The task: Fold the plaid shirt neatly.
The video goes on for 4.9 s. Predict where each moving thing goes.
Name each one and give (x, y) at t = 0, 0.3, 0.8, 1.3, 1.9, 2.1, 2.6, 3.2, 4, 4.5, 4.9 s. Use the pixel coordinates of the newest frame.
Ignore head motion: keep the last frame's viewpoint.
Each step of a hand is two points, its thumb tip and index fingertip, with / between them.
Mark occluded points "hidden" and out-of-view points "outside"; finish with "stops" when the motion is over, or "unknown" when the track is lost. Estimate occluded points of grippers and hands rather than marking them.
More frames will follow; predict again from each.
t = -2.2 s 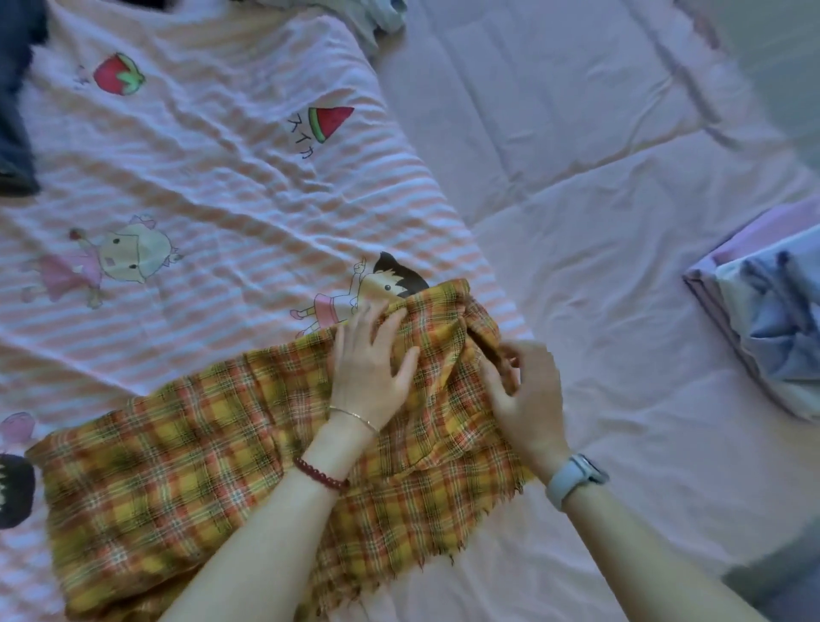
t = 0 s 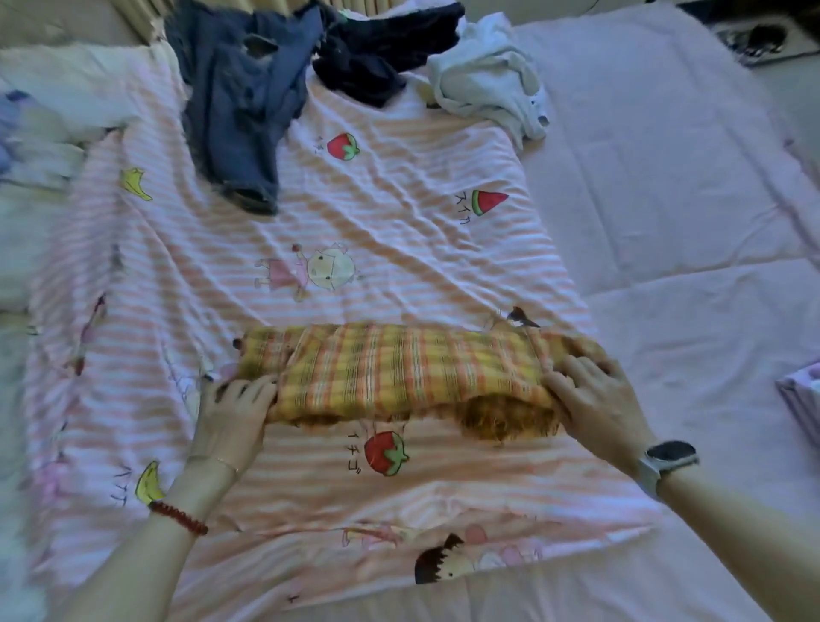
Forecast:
yellow plaid shirt: (416, 372) (418, 410) (423, 410) (420, 406) (412, 407) (415, 406) (389, 404) (390, 405) (400, 407) (412, 410) (394, 413)
left hand: (251, 408)/(267, 388) (277, 410)/(267, 399) (228, 347)/(225, 354) (234, 315)/(237, 335) (200, 406)/(219, 412) (201, 400)/(201, 403) (470, 412)/(458, 367) (494, 420)/(470, 375) (542, 504)/(547, 443) (587, 481)/(552, 414) (559, 426)/(483, 378)
right hand: (552, 382)/(556, 383) (502, 465)/(516, 442) (414, 399)/(415, 364) (413, 396)/(413, 360) (410, 395)/(414, 360) (412, 395)/(414, 363) (579, 379)/(592, 374) (613, 372)/(604, 381) (562, 387)/(580, 343) (566, 381)/(575, 370) (510, 346)/(510, 351)

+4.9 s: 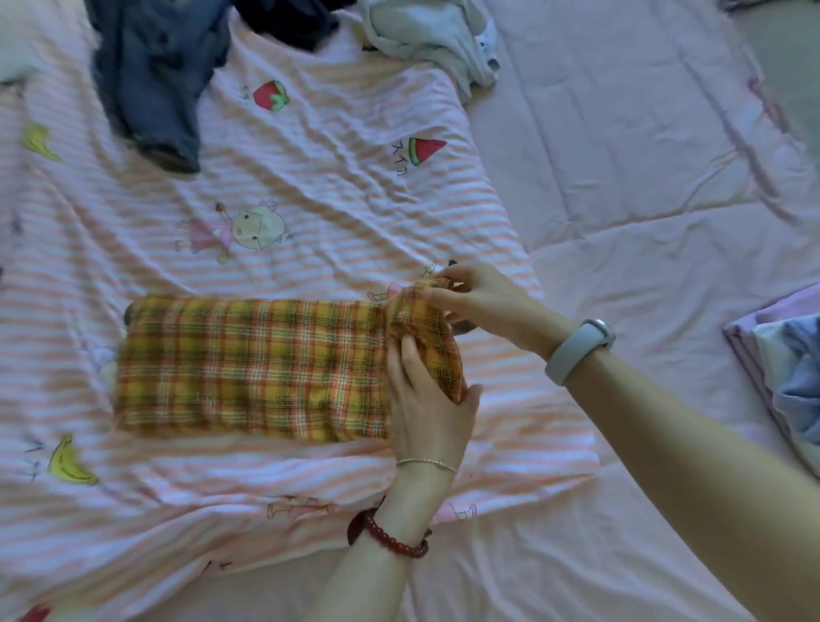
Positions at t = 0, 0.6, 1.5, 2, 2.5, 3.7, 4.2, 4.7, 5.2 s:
yellow plaid shirt: (292, 368) (233, 356) (203, 368) (210, 369) (209, 366) (213, 368) (199, 365) (236, 370) (235, 372)
left hand: (478, 377)/(399, 330) (232, 344)/(204, 315) (143, 349)/(129, 377) (150, 335)/(127, 301) (313, 302)/(301, 309) (284, 285)/(284, 295) (266, 323)/(277, 293) (194, 350)/(170, 314) (178, 336)/(157, 314)
right hand: (416, 291)/(418, 298) (278, 361)/(292, 310) (182, 396)/(187, 381) (276, 398)/(268, 362) (313, 389)/(314, 370) (314, 418)/(308, 416) (313, 417)/(319, 409) (273, 373)/(284, 346) (280, 366)/(321, 335)

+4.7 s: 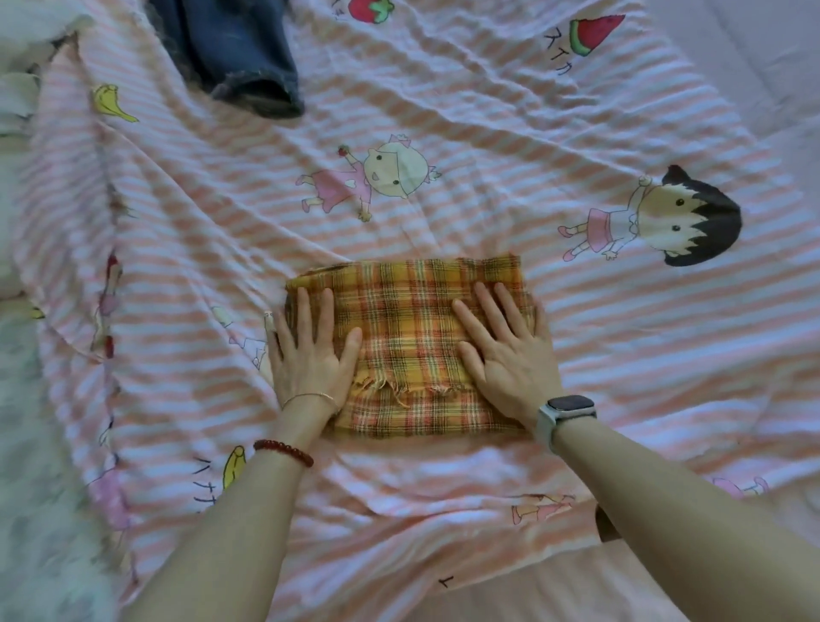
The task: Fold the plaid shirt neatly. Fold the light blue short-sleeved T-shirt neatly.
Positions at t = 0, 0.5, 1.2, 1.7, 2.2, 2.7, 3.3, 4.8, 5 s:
yellow plaid shirt: (410, 346) (422, 346) (617, 495) outside outside outside outside outside outside
left hand: (353, 328)/(321, 287) (343, 311)/(302, 290) (537, 459)/(446, 384) outside outside outside outside outside unknown
right hand: (460, 343)/(457, 310) (487, 330)/(522, 286) (814, 516)/outside outside outside outside outside outside unknown

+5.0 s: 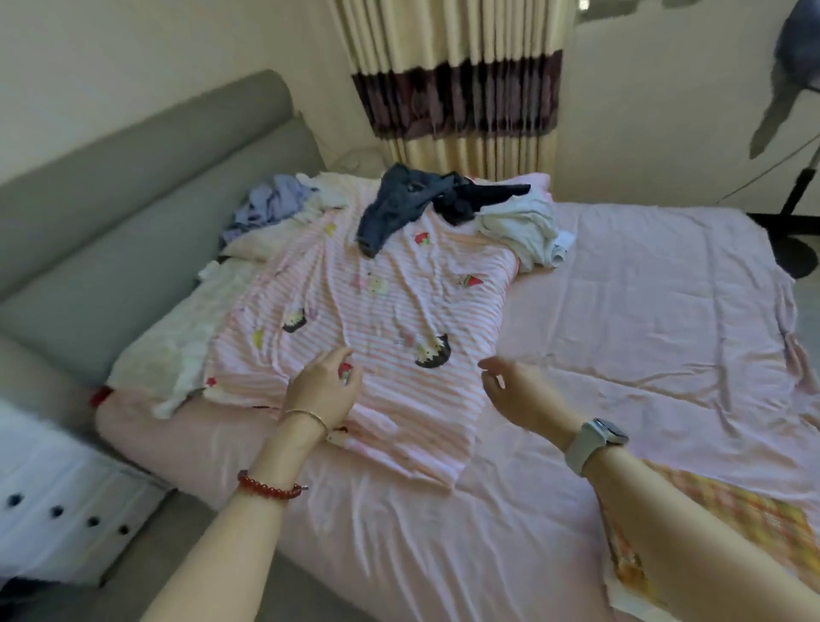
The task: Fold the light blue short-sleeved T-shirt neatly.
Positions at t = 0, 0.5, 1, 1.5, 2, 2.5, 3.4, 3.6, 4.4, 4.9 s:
left hand: (354, 364)/(351, 348) (265, 486)/(266, 462) outside outside outside outside (739, 107)/(724, 111) (714, 109)/(698, 113) (579, 148)/(571, 155) (539, 199)/(536, 210)
right hand: (485, 368)/(479, 363) (383, 461)/(376, 450) outside outside outside outside (772, 88)/(778, 87) (739, 88)/(742, 90) (571, 131)/(565, 140) (528, 182)/(515, 189)

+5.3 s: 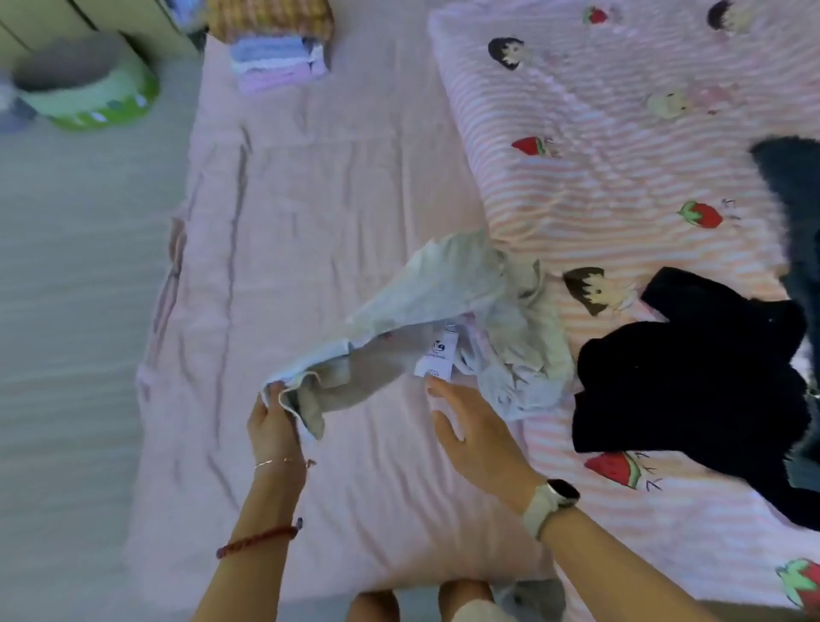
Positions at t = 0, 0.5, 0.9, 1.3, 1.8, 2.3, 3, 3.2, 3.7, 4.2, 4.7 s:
light blue T-shirt with pink paw prints: (442, 321) (422, 350) (404, 357) (319, 408) (383, 367) (376, 366) (233, 276) (78, 202) outside (44, 219) outside
left hand: (279, 382)/(292, 381) (295, 435)/(254, 403) (235, 387)/(240, 402) (187, 405)/(189, 419) (312, 358)/(311, 330) (357, 392)/(344, 374) (136, 193)/(125, 193) outside unknown
right hand: (433, 413)/(421, 375) (368, 420)/(358, 380) (346, 402)/(351, 410) (295, 380)/(293, 395) (363, 399)/(384, 374) (339, 438)/(336, 442) (204, 195)/(147, 130) (95, 34)/outside unknown

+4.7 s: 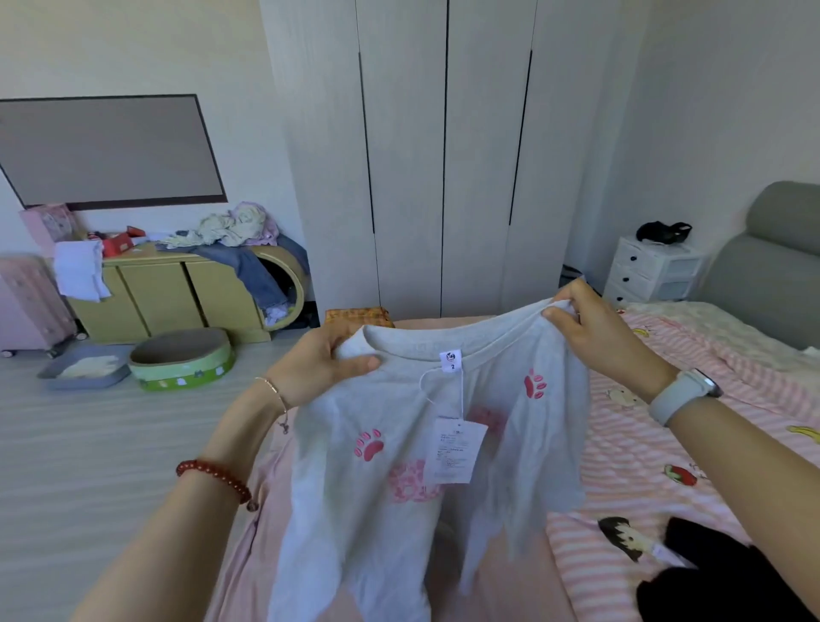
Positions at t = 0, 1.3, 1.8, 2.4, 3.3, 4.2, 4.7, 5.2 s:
light blue T-shirt with pink paw prints: (429, 475) hidden (377, 610) (404, 608) outside outside outside outside
left hand: (375, 357)/(374, 348) outside/(10, 615) (295, 431)/(291, 437) (335, 510)/(322, 497) outside outside outside outside
right hand: (543, 309)/(550, 308) (713, 587)/(664, 518) (456, 420)/(459, 422) (434, 508)/(432, 489) outside outside outside outside

